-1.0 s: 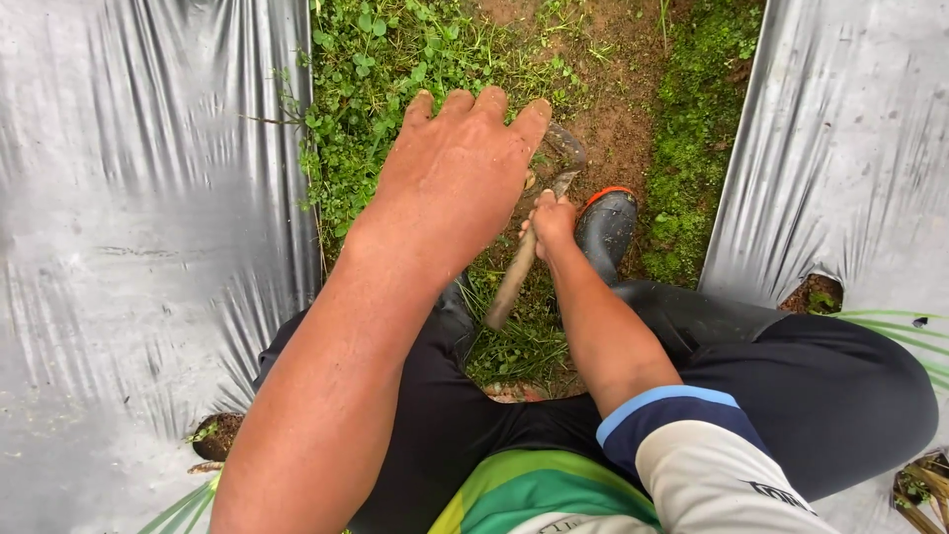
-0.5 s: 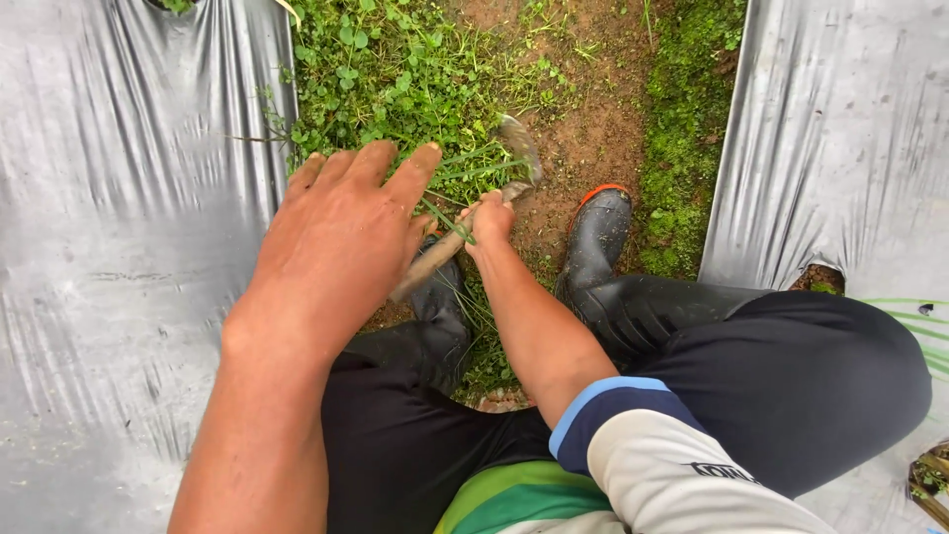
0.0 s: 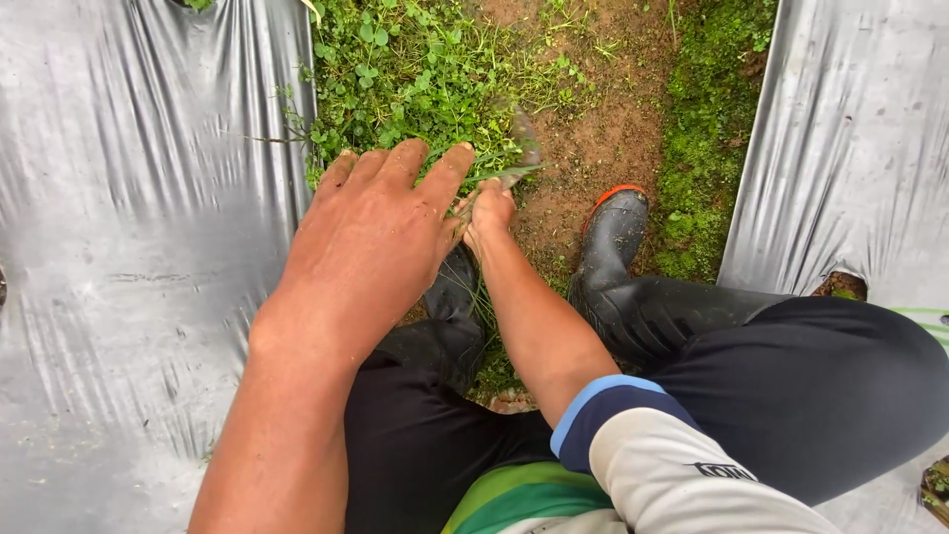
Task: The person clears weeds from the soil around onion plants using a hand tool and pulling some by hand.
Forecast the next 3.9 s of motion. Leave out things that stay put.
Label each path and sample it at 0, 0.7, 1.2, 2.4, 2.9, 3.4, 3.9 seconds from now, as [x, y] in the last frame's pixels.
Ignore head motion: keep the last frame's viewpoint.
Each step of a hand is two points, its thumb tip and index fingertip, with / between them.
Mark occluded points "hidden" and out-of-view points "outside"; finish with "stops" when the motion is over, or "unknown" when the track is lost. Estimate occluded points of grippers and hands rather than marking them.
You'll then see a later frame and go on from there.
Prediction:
sickle with wooden handle: [486, 197] [493, 192] [533, 221] [552, 258] [549, 254] stops
tuft of long-bladed grass weeds: [498, 184] [498, 184] [498, 184] [498, 184] [500, 212] [486, 234] [490, 207]
left hand: [455, 221]/[461, 147] [457, 213]/[471, 142] [466, 219]/[477, 141] [488, 229]/[496, 151] [480, 238]/[484, 163] [458, 264]/[464, 187] [462, 251]/[466, 175]
right hand: [486, 186]/[483, 184] [495, 181]/[485, 180] [532, 198]/[524, 201] [543, 218]/[540, 229] [537, 220]/[536, 234] [525, 239]/[525, 251] [531, 221]/[528, 224]

